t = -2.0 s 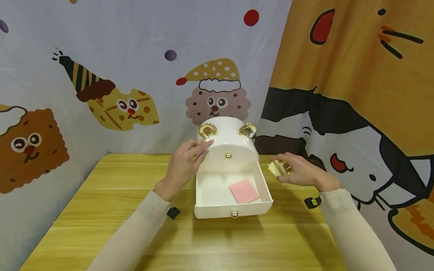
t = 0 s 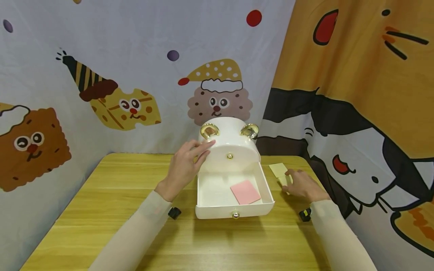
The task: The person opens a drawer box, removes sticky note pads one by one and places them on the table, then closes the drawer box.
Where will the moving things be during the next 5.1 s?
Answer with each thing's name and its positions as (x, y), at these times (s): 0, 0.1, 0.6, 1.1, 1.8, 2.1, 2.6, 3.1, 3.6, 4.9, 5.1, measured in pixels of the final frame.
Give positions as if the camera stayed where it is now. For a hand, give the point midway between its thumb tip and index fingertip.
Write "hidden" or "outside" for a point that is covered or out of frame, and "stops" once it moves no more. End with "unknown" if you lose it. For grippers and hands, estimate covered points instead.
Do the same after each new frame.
right hand: (287, 183) (287, 183) (287, 183) (286, 182) (286, 180) (284, 176) (279, 170) (277, 168) (272, 168) (238, 178) (236, 180)

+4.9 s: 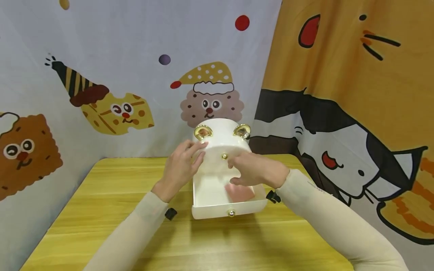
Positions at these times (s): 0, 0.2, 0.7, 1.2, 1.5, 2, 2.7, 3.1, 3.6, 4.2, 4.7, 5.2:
pink sticky note pad: (240, 193) (240, 193) (240, 193) (240, 194) (240, 194) (239, 193) (235, 191) (233, 190) (232, 190) (232, 186) (231, 183) (232, 182)
right hand: (232, 177) (231, 179) (233, 185) (232, 187) (233, 190) (231, 191) (234, 190) (236, 188) (234, 188) (232, 188) (232, 186) (231, 185)

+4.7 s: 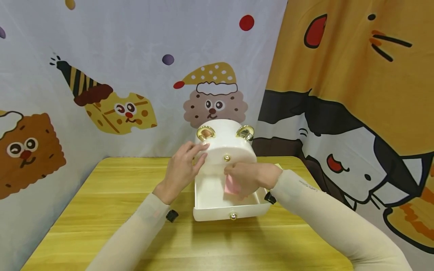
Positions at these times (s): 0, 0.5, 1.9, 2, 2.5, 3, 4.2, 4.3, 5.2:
pink sticky note pad: (233, 185) (234, 184) (238, 181) (239, 180) (243, 178) (250, 175) (267, 171) (268, 172) (272, 174)
right hand: (234, 188) (234, 187) (237, 184) (238, 184) (242, 181) (248, 178) (264, 175) (266, 175) (270, 177)

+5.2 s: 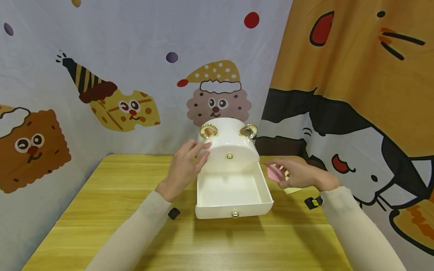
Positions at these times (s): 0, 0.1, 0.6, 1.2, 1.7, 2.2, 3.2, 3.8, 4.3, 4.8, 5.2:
pink sticky note pad: (275, 174) (276, 174) (275, 173) (272, 176) (271, 181) (270, 183) stops
right hand: (273, 176) (273, 177) (273, 174) (271, 179) (268, 183) (270, 185) (271, 187) (271, 187) (270, 183) (271, 178) (272, 178)

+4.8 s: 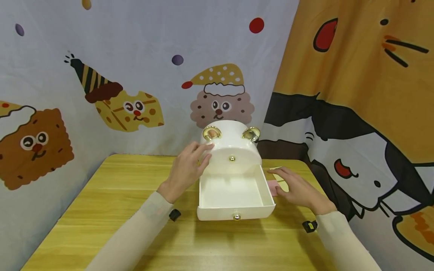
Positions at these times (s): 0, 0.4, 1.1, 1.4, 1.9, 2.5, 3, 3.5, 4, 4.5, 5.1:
white drawer with gold knob: (235, 196) (235, 196) (235, 196) (235, 196) (235, 196) (235, 196) (235, 196) (234, 197) (234, 196) (235, 194) (234, 187)
right hand: (273, 181) (274, 181) (268, 187) (262, 193) (250, 206) (243, 218) (238, 222) (238, 221) (240, 221) (241, 217) (238, 206)

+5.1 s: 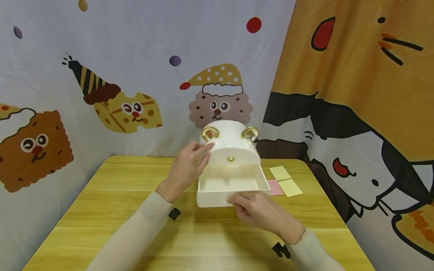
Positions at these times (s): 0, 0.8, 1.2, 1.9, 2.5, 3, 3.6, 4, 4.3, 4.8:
white drawer with gold knob: (233, 187) (232, 180) (231, 177) (230, 173) stops
right hand: (236, 205) (232, 192) (230, 189) (227, 181) (227, 179) (227, 179) (228, 190) (227, 191) stops

